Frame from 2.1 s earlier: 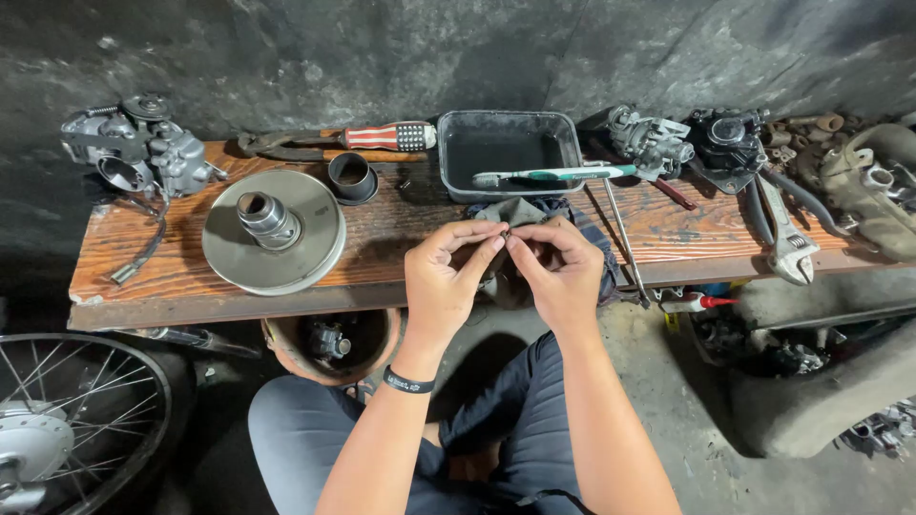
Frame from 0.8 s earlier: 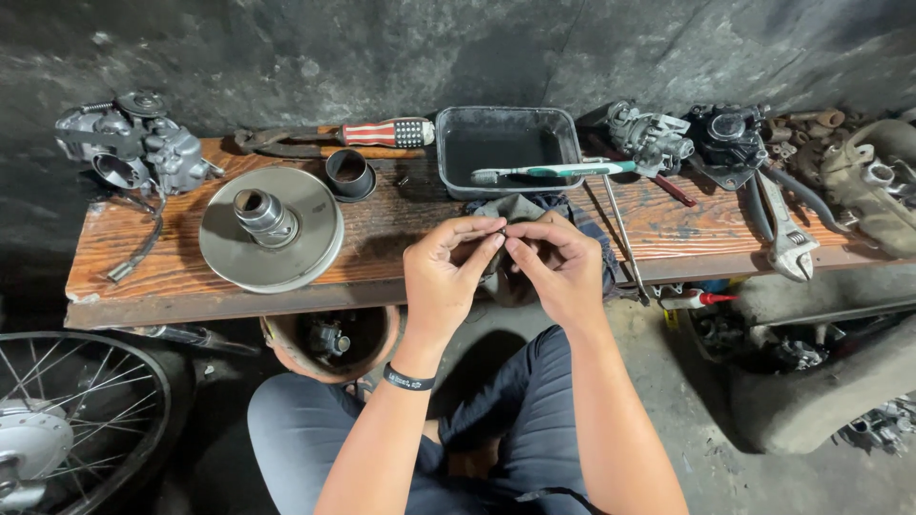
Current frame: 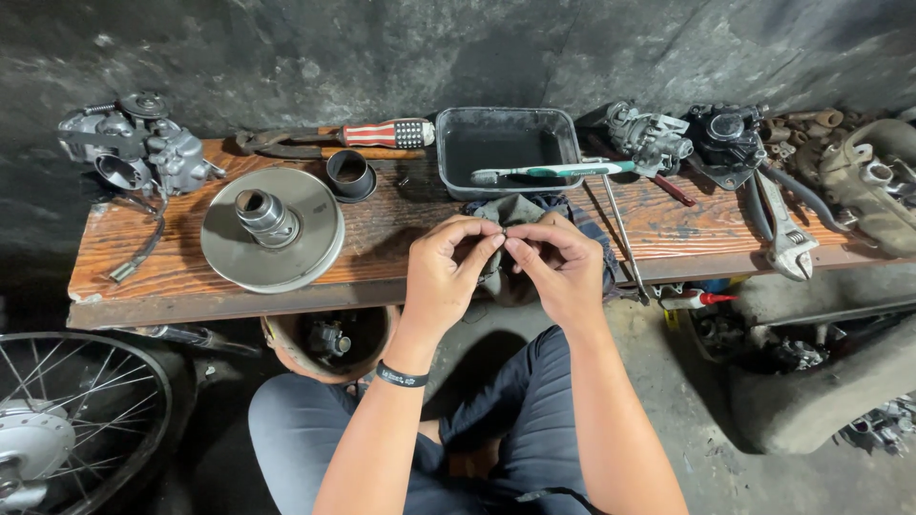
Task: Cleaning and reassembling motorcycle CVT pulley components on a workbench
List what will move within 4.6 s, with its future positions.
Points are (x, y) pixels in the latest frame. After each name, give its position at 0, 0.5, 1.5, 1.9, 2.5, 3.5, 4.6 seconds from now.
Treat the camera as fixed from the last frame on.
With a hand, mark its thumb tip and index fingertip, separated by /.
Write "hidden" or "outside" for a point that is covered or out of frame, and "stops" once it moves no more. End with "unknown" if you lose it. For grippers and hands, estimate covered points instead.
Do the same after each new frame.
right hand: (509, 241)/(511, 230) (505, 243)/(510, 229) (501, 250)/(508, 239) (509, 245)/(515, 236) (530, 227)/(528, 220) (536, 231)/(534, 200) (514, 247)/(519, 235)

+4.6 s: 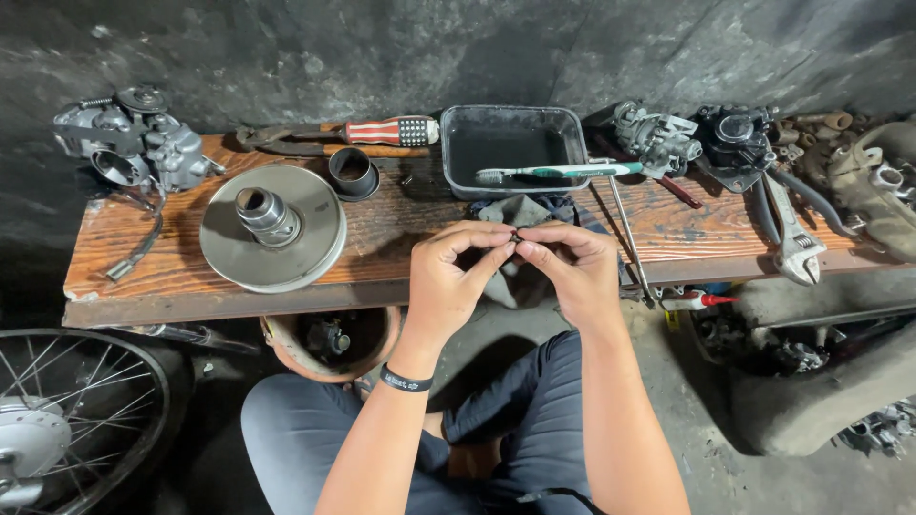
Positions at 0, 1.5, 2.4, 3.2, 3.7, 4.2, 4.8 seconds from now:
small metal guide pin with roller: (515, 237) (518, 238) (518, 239) (516, 232) (381, 242) (237, 252) (239, 250)
left hand: (512, 247)/(511, 242) (513, 246)/(513, 236) (515, 246)/(517, 235) (514, 246)/(505, 225) (273, 274)/(267, 266) (235, 269)/(230, 257) (232, 261)/(226, 255)
right hand: (517, 247)/(522, 234) (522, 240)/(522, 233) (520, 241)/(520, 244) (527, 233)/(530, 226) (365, 255)/(367, 250) (244, 256)/(248, 247) (254, 249)/(255, 241)

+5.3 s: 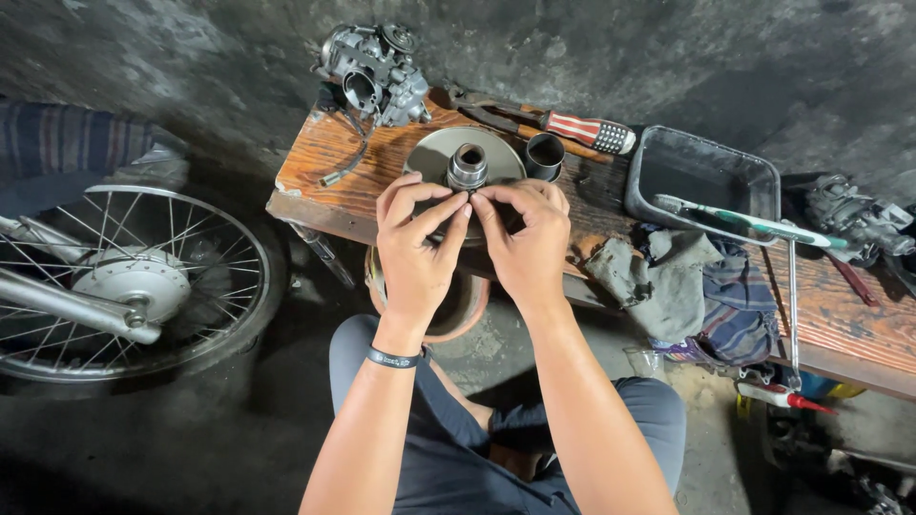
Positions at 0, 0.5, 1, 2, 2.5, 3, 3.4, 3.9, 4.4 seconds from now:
left hand: (468, 207)/(467, 196) (464, 212)/(464, 194) (465, 213)/(465, 194) (458, 195)/(446, 144) stops

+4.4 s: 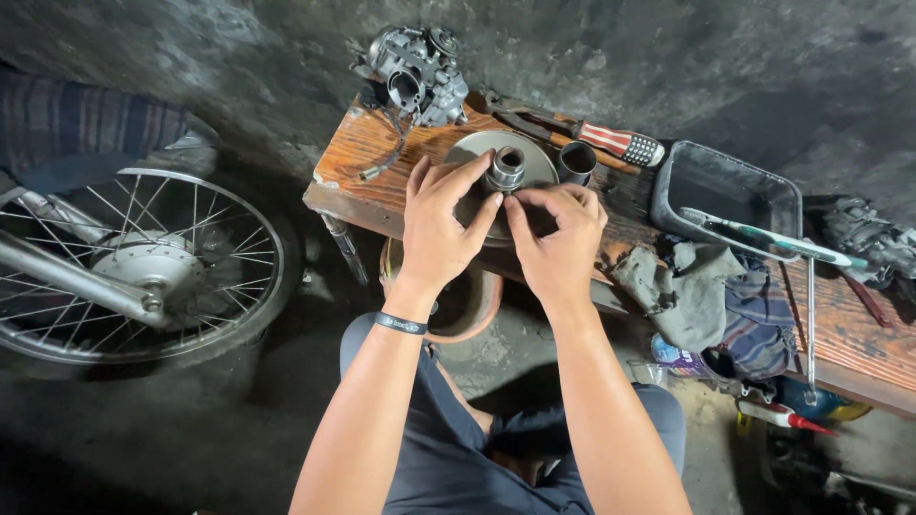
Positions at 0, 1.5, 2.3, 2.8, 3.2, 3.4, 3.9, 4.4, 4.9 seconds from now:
steel CVT pulley with hub: (502, 180) (514, 181) (511, 183) (510, 192) (513, 190) (514, 192) (501, 187) (502, 173) (522, 183)
left hand: (498, 200)/(493, 155) (486, 203)/(504, 156) (510, 206)/(515, 129) (512, 207)/(529, 152) (519, 200)/(526, 151) (522, 204)/(532, 148) (519, 239)/(462, 144) (515, 216)/(428, 134) (504, 188)/(495, 117)
right hand: (508, 202)/(514, 198) (518, 203)/(531, 198) (525, 208)/(534, 187) (540, 217)/(579, 182) (546, 220)/(568, 200) (544, 218)/(558, 202) (505, 202)/(505, 139) (517, 162)/(529, 130) (574, 169)/(568, 158)

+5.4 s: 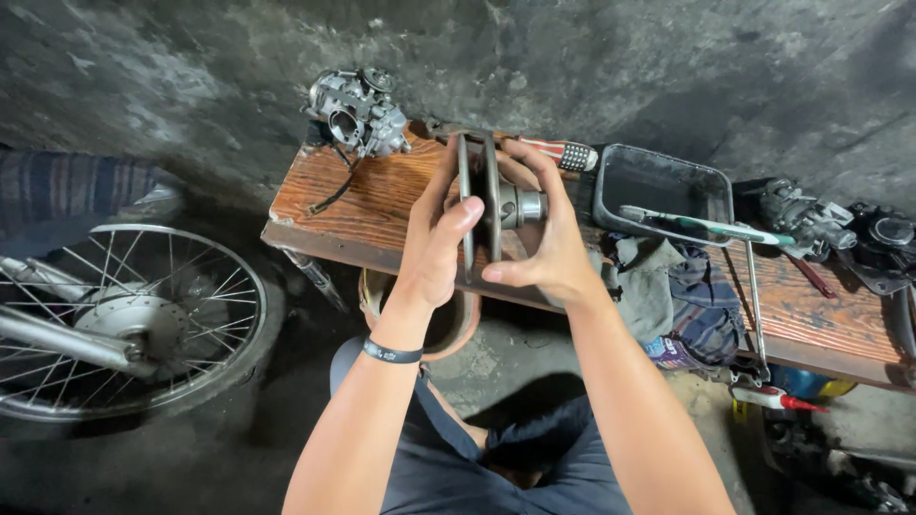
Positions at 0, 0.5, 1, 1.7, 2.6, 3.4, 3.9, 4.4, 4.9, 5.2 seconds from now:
left hand: (474, 204)/(455, 140) (491, 236)/(461, 139) (463, 211)/(460, 138) (464, 202)/(467, 144) (475, 195)/(475, 145) (483, 198)/(478, 146) (476, 192)/(484, 147) (462, 192)/(484, 158) (457, 198)/(483, 159) (465, 199)/(483, 157)
right hand: (479, 287)/(508, 141) (491, 290)/(519, 150) (494, 217)/(504, 164) (478, 295)/(514, 145) (465, 285)/(504, 147) (474, 284)/(507, 144) (500, 214)/(504, 145) (460, 285)/(502, 140) (499, 210)/(494, 145) (497, 208)/(498, 140)

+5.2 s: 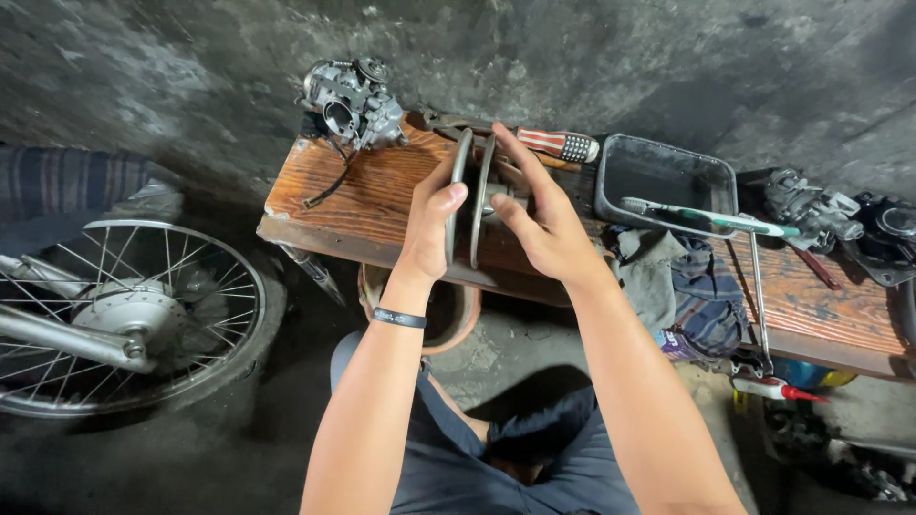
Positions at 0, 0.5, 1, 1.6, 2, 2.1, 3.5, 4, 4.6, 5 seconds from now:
steel CVT pulley with hub: (471, 200) (485, 198) (486, 199) (486, 198) (487, 197) (486, 198) (488, 213) stops
left hand: (460, 188)/(478, 145) (478, 184)/(470, 137) (479, 182)/(471, 136) (480, 181)/(470, 134) (480, 183)/(470, 137) (478, 183)/(468, 138) (481, 193)/(481, 144) (486, 210)/(479, 147) (482, 204)/(483, 148) (478, 197)/(487, 151)
right hand: (493, 197)/(493, 127) (499, 202)/(508, 196) (502, 202)/(499, 195) (507, 201)/(507, 195) (511, 204)/(505, 199) (514, 201)/(509, 196) (462, 295)/(510, 148) (481, 293)/(517, 144) (505, 221)/(515, 146) (506, 222)/(514, 146)

